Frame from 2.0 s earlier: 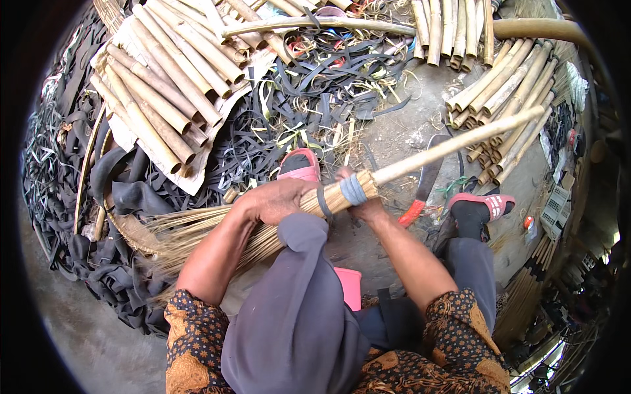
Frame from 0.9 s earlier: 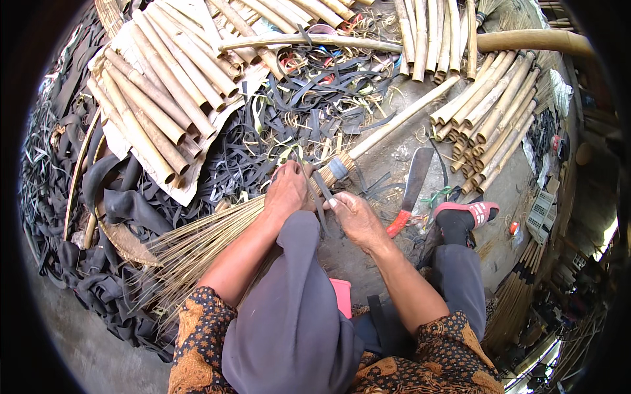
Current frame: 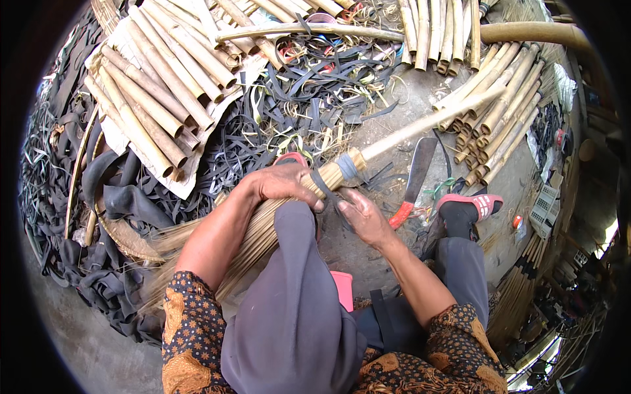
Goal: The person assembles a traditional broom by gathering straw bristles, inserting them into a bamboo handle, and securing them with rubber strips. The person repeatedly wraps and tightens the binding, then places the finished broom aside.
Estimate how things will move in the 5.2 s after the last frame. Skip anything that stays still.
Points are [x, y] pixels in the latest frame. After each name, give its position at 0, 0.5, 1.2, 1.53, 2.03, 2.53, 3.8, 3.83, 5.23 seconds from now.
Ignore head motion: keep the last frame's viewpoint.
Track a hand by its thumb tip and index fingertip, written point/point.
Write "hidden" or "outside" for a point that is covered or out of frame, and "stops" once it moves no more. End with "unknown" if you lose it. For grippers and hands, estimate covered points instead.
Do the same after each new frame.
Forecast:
straw broom with bamboo handle and blue-grey band: [346, 166] [338, 156] [345, 167] [339, 156] [340, 160] [340, 167] [339, 175] [339, 176] [317, 175]
black rubber strip: [323, 185] [318, 169] [323, 179] [319, 169] [318, 175] [320, 179] [318, 195] [315, 195] [308, 179]
left hand: [320, 214]/[323, 195] [310, 180]/[302, 160] [323, 202]/[320, 188] [315, 184]/[302, 169] [322, 196]/[304, 169] [321, 204]/[310, 171] [318, 192]/[320, 195] [317, 192]/[317, 197] [318, 192]/[301, 170]
right hand: [344, 200]/[340, 200] [323, 171]/[322, 183] [332, 185]/[335, 195] [326, 174]/[326, 187] [327, 179]/[326, 183] [328, 179]/[333, 191] [330, 212]/[326, 214] [329, 207]/[325, 208] [315, 163]/[317, 160]

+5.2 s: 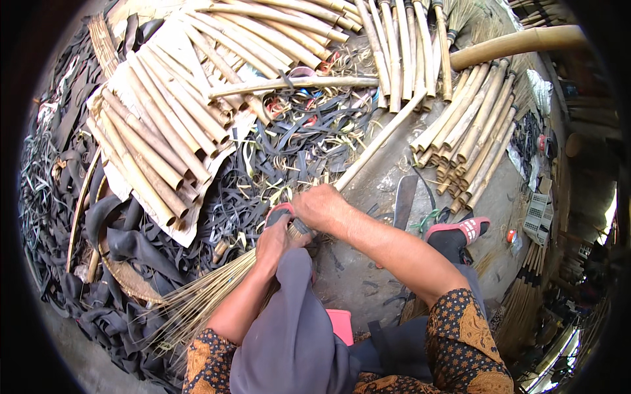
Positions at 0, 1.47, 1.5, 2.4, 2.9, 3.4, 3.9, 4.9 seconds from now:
straw broom with bamboo handle and blue-grey band: [308, 223] [308, 194] [308, 194] [264, 178] [266, 128] [285, 117] [219, 109] [383, 55]
black rubber strip: [300, 227] [301, 220] [301, 221] [257, 212] [216, 242] [297, 232] [366, 139] [428, 56]
left hand: [310, 238]/[293, 219] [305, 230]/[287, 214] [304, 231]/[287, 212] [253, 230]/[238, 201] [170, 261]/[177, 215] [245, 201]/[268, 182] [195, 156]/[211, 153] [481, 355]/[495, 329]
right hand: [305, 212]/[307, 209] [314, 230]/[319, 227] [315, 232]/[320, 227] [277, 213]/[274, 187] [259, 264]/[287, 209] [383, 310]/[462, 256] [440, 290]/[480, 276] [388, 250]/[390, 249]

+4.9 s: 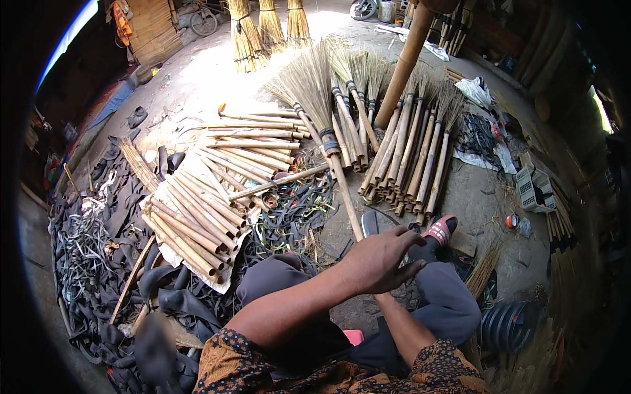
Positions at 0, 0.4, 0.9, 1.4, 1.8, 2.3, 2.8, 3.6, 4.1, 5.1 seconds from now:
straw broom with bamboo handle and blue-grey band: [330, 146] [352, 88] stops
black rubber strip: [326, 133] [349, 82] hidden hidden hidden hidden hidden hidden hidden hidden
bundle of straw bristles: [483, 273] [483, 273] [483, 273] [483, 273] [477, 297] [475, 292] [475, 295] [517, 254] [488, 258] [477, 270]
left hand: [419, 265]/[419, 242] [420, 264]/[417, 238] [402, 297]/[404, 265] [350, 276]/[368, 252] [347, 268]/[361, 246] [347, 270]/[356, 248] [353, 271]/[363, 248] [466, 271]/[458, 260] [465, 277]/[466, 279] [456, 273]/[458, 278]
right hand: [361, 260]/[368, 263] [372, 159]/[382, 155] [484, 246]/[484, 245] [457, 313]/[463, 323] [443, 309]/[460, 321] [443, 309]/[453, 311] [446, 304]/[451, 304] [468, 301]/[467, 283] [461, 292]/[460, 278] [459, 288]/[456, 280]

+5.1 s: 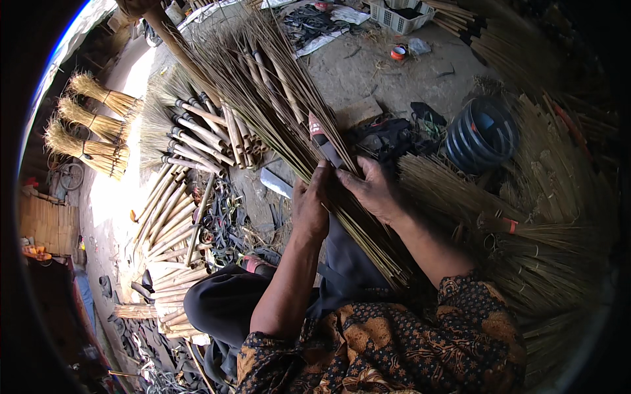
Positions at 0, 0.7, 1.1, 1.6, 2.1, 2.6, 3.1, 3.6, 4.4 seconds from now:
bundle of straw bristles: [306, 153] [303, 156] [293, 157] [190, 214] [194, 165] [256, 178] [246, 185] [189, 227] [201, 205]
thin bunch of straw bristles: hidden [327, 118] [350, 128] [429, 159] [405, 127] stops
left hand: [319, 164]/[331, 163] [323, 164]/[335, 164] [310, 160]/[324, 167] [140, 187]/[152, 198] [234, 180]/[242, 194] [301, 227]/[293, 212] [301, 227]/[294, 218] [217, 215]/[231, 223] [255, 216]/[262, 223]
right hand: [338, 172]/[333, 166] [347, 170]/[339, 163] [361, 161]/[357, 161] [421, 161]/[428, 162] [301, 143]/[305, 100] [256, 229]/[253, 219] [258, 242]/[256, 226] [293, 246]/[291, 224] [284, 259]/[285, 250]

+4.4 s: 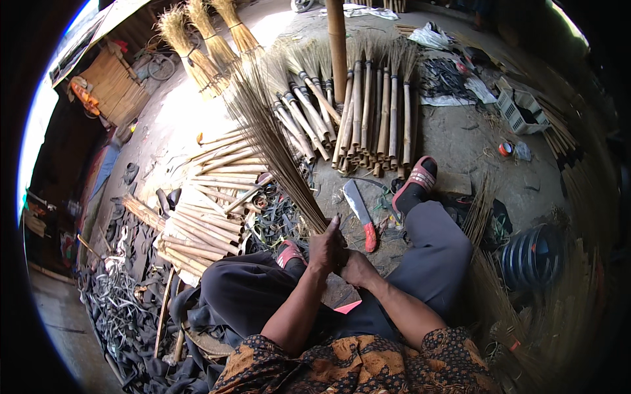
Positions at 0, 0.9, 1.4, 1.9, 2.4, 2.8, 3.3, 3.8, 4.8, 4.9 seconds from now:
bundle of straw bristles: [289, 175] [272, 196] [282, 202] [257, 174] [322, 124] [503, 131] [509, 134] [506, 127] [428, 117] [410, 125]
bamboo handle with sparse bristles and black band: hidden hidden hidden hidden hidden hidden [419, 84] [421, 77] [426, 90] [409, 98]
left hand: [335, 216]/[334, 226] [308, 200]/[314, 212] [312, 192]/[317, 206] [326, 193]/[335, 212] [367, 175]/[370, 180] [375, 154]/[380, 161] [400, 168]/[404, 176] [397, 158]/[406, 167] [394, 251]/[388, 250] [388, 236]/[383, 235]
right hand: [331, 266]/[335, 259] [348, 252]/[348, 232] [409, 211]/[378, 197] [350, 246]/[360, 215] [349, 235]/[354, 217] [456, 152]/[454, 148] [465, 162]/[462, 158] [460, 164]/[459, 161] [408, 155]/[408, 165] [395, 164]/[397, 174]

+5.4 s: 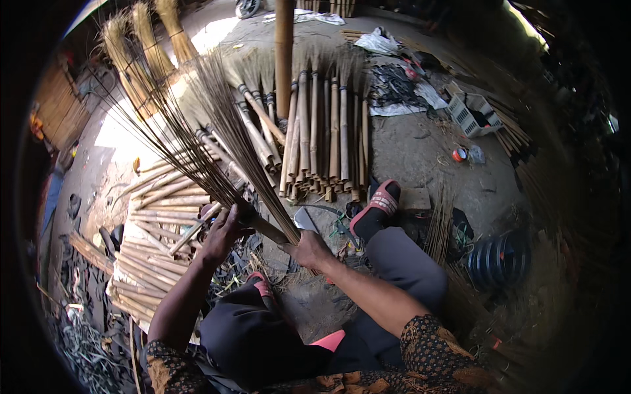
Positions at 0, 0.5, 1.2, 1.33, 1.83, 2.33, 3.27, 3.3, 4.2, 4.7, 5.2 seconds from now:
bundle of straw bristles: [254, 172] [218, 216] [208, 256] [207, 255] [212, 256] [213, 261] [212, 251] [212, 250] [202, 249] [185, 295] [223, 312]
bamboo handle with sparse bristles and black band: [245, 214] [152, 244] [157, 253] [154, 252] [151, 253] [155, 254] [152, 253] [152, 253] [133, 242] [122, 286] [219, 276]
left hand: [232, 205]/[248, 204] [198, 259]/[219, 249] [225, 252]/[229, 252] [226, 252]/[230, 251] [229, 256]/[230, 251] [228, 258]/[225, 250] [230, 252]/[224, 249] [229, 252]/[224, 248] [219, 251]/[222, 245] [207, 298]/[186, 276] [251, 296]/[246, 289]
right hand: [280, 243]/[291, 241] [267, 260]/[275, 250] [243, 256]/[247, 255] [240, 265]/[240, 259] [241, 279]/[232, 264] [243, 281]/[239, 278] [242, 278]/[239, 271] [243, 278]/[239, 271] [239, 274]/[235, 270] [217, 280]/[214, 275] [239, 286]/[236, 278]

